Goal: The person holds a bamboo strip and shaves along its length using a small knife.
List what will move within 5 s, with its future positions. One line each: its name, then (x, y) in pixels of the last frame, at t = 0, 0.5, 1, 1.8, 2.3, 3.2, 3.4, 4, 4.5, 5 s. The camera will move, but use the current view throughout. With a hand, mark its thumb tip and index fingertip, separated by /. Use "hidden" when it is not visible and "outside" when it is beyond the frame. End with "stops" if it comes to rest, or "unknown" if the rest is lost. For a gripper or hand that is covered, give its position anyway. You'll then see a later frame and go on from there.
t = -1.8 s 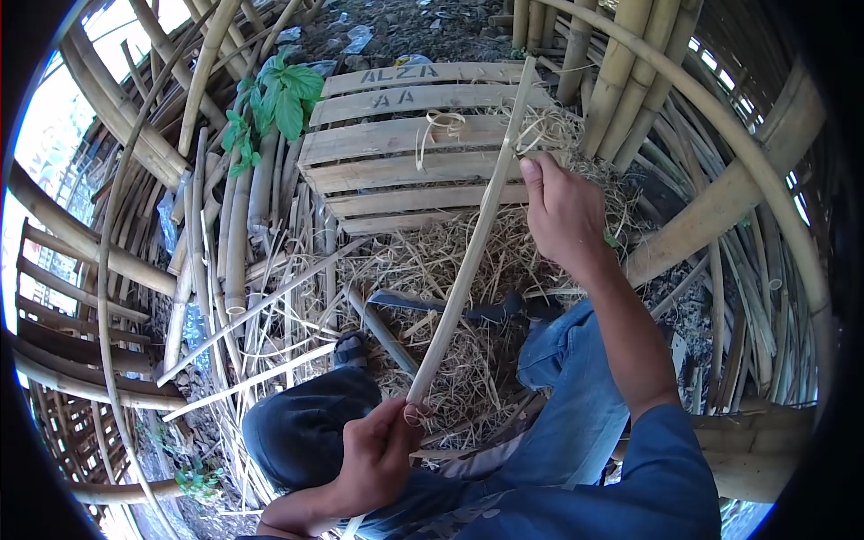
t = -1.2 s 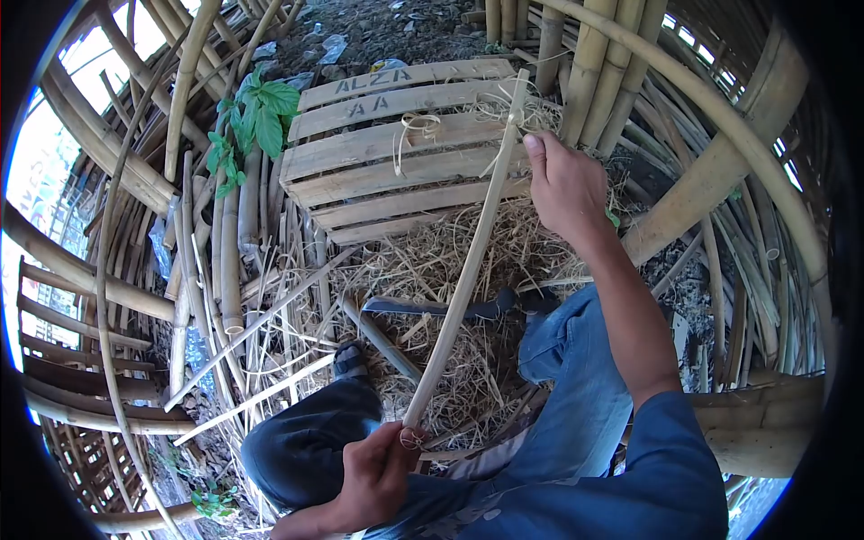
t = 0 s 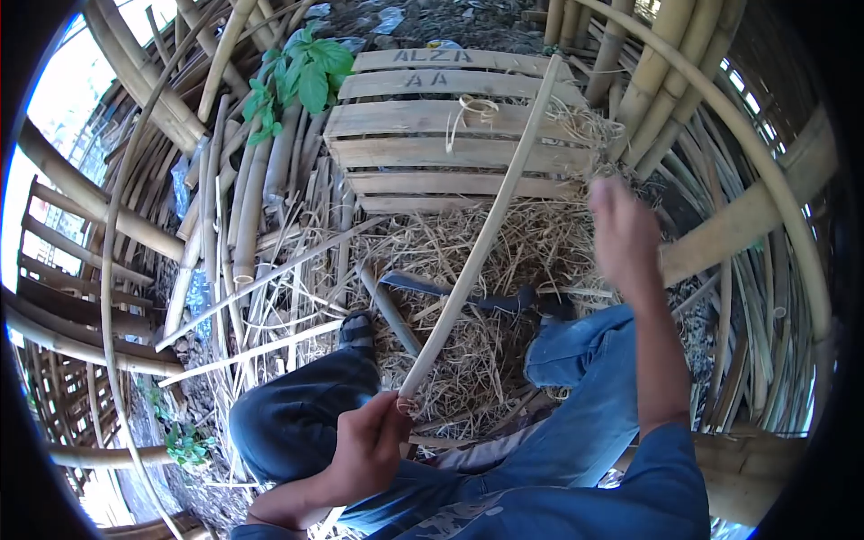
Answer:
long flat bamboo strip: (471, 270) (470, 267) (461, 266) (467, 268) (461, 268) (491, 279) (482, 273) (475, 281) stops
small knife with green handle: (577, 194) (478, 289) (472, 284) (472, 291) (467, 287) (519, 238) (486, 280) (494, 269) (500, 252) (492, 278)
left hand: (400, 402)/(414, 408) (407, 398)/(414, 398) (405, 399)/(410, 398) (407, 401)/(417, 405) (404, 403)/(413, 402) (416, 410)/(425, 413) (416, 410)/(420, 411) (411, 411)/(416, 410) stops
right hand: (595, 182)/(594, 200) (483, 299)/(503, 304) (473, 297)/(497, 295) (477, 302)/(495, 306) (469, 300)/(492, 297) (519, 248)/(529, 259) (489, 291)/(504, 292) (497, 278)/(507, 283) (502, 261)/(517, 266) (503, 280)/(516, 291)

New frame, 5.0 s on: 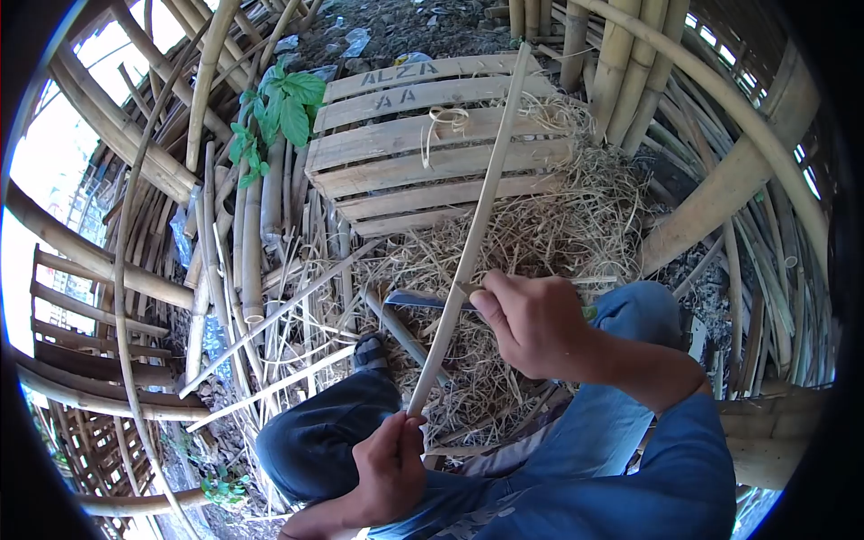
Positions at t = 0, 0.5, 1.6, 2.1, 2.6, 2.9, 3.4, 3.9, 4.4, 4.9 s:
long flat bamboo strip: (459, 288) (457, 290) (463, 293) (469, 296) (463, 292) (459, 292) (462, 292) (465, 292) (469, 298) (477, 299)
small knife with green handle: (473, 289) (477, 268) (479, 271) (508, 227) (496, 241) (482, 268) (488, 258) (495, 247) (512, 211) (532, 182)
right hand: (482, 290)/(499, 298) (479, 280)/(500, 281) (488, 275)/(501, 282) (507, 230)/(522, 245) (504, 247)/(517, 259) (489, 274)/(504, 282) (494, 267)/(507, 277) (502, 250)/(515, 262) (516, 222)/(524, 231) (538, 186)/(541, 207)

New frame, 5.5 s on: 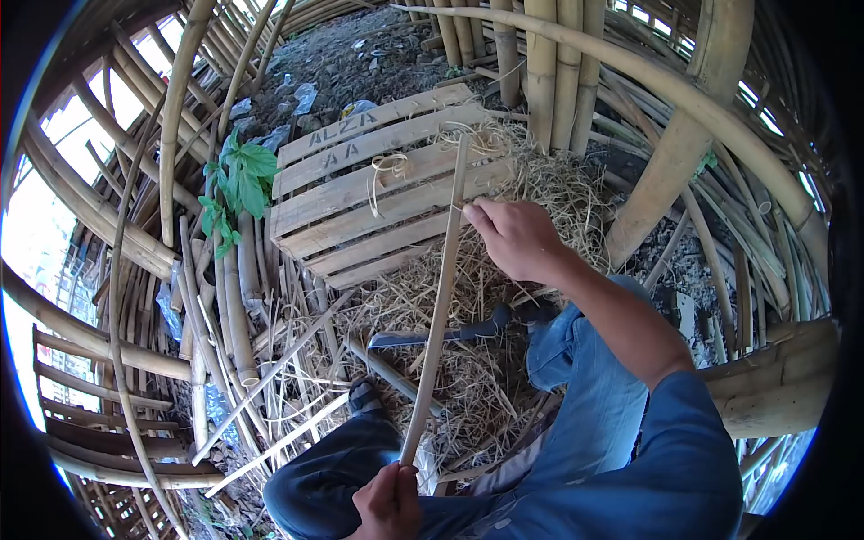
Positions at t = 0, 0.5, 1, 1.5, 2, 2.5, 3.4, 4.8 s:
long flat bamboo strip: (436, 335) (434, 334) (449, 341) (449, 319) (388, 358) (409, 359) (411, 369) (387, 370)
small knife with green handle: (462, 207) (462, 209) (482, 180) (487, 213) (449, 290) (407, 370) (411, 378) (409, 364)
left hand: (402, 469)/(403, 466) (405, 471)/(406, 466) (410, 477)/(410, 473) (414, 462)/(419, 459) (391, 394)/(417, 390) (413, 410)/(425, 400) (409, 419)/(421, 414) (393, 415)/(405, 408)
right hand: (471, 208)/(483, 225) (469, 211)/(482, 225) (488, 182)/(497, 196) (460, 213)/(464, 236) (393, 342)/(408, 358) (407, 375)/(427, 393) (410, 379)/(436, 397) (399, 373)/(427, 384)

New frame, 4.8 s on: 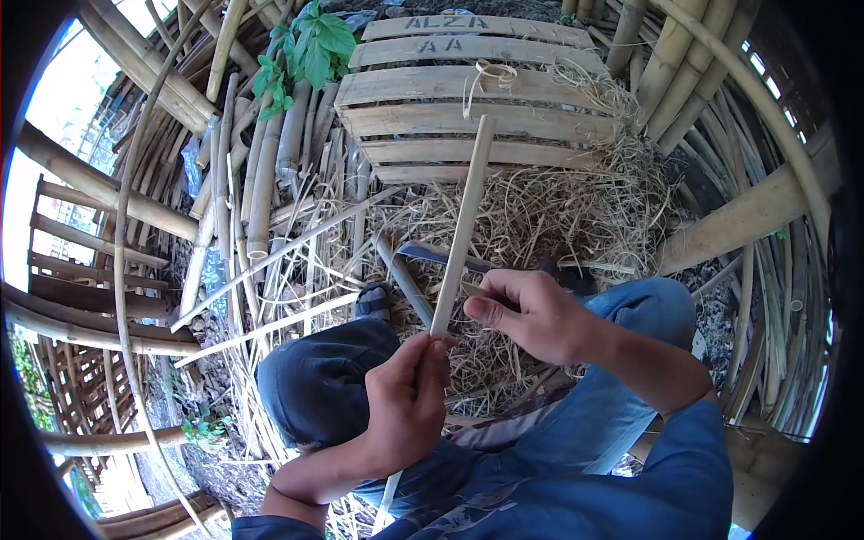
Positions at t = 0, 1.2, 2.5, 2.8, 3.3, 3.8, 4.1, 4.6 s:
long flat bamboo strip: (448, 290) (416, 280) (430, 281) (445, 281) (444, 281) (445, 280) (457, 291) (453, 284)
small knife with green handle: (479, 292) (487, 277) (483, 280) (465, 293) (465, 285) (467, 282) (538, 198) (465, 292)
left hand: (438, 347)/(452, 342) (412, 339)/(421, 333) (421, 337)/(431, 333) (432, 348)/(440, 341) (433, 349)/(438, 341) (436, 344)/(440, 340) (443, 354)/(450, 350) (439, 348)/(447, 346)
right hand: (468, 300)/(487, 321) (492, 286)/(499, 310) (485, 288)/(500, 306) (467, 306)/(485, 304) (466, 299)/(496, 299) (468, 294)/(492, 294) (538, 197)/(541, 226) (460, 308)/(487, 297)

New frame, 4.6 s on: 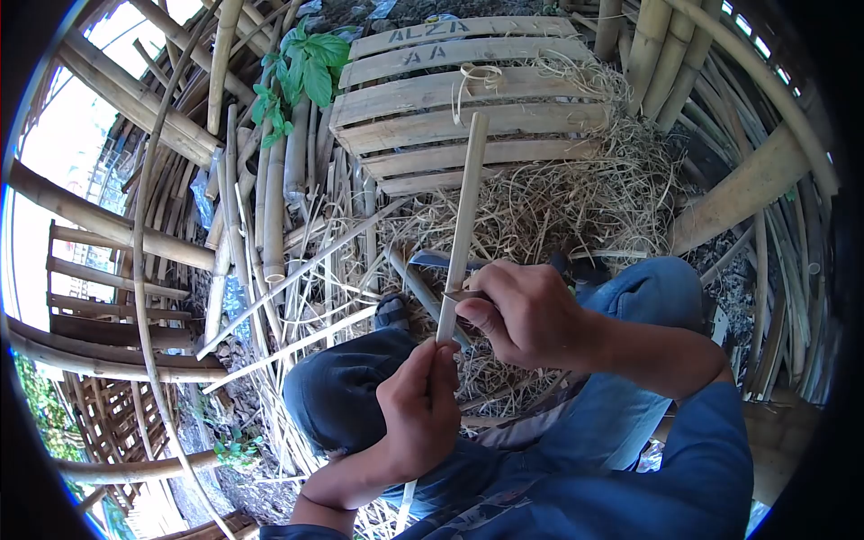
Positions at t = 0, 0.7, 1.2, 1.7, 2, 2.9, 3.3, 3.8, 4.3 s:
long flat bamboo strip: (452, 289) (446, 284) (456, 296) (444, 289) (451, 291) (463, 299) (472, 306) (477, 315) (512, 340)
small knife with green handle: (462, 296) (455, 290) (486, 225) (498, 245) (459, 313) (488, 267) (506, 235) (527, 213) (604, 122)
left hand: (445, 352)/(453, 349) (441, 352)/(439, 343) (442, 356)/(450, 354) (438, 351)/(447, 350) (441, 350)/(453, 353) (455, 362)/(459, 361) (463, 370)/(463, 371) (462, 379)/(463, 377) (476, 403)/(476, 402)
right hand: (457, 312)/(485, 299) (441, 305)/(489, 282) (461, 250)/(505, 245) (487, 248)/(496, 263) (469, 314)/(477, 335) (494, 259)/(495, 278) (514, 229)/(517, 244) (538, 208)/(532, 224) (604, 136)/(604, 156)

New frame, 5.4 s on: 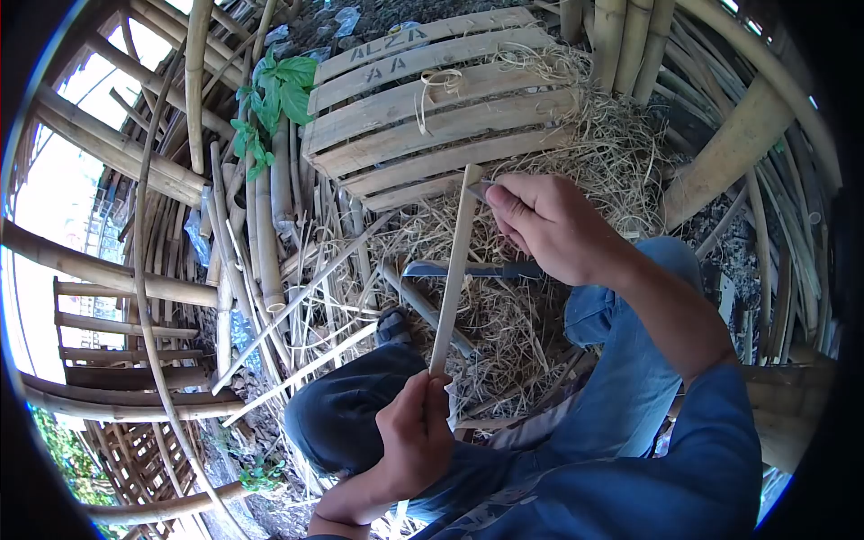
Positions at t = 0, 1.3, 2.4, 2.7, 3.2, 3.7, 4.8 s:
small knife with green handle: (485, 192) (483, 204) (481, 199) (482, 202) (481, 208) (478, 212) (461, 262)
right hand: (490, 193)/(510, 229) (490, 209)/(514, 224) (487, 199)/(503, 238) (485, 211)/(503, 240) (488, 210)/(501, 238) (485, 215)/(502, 247) (468, 261)/(485, 282)

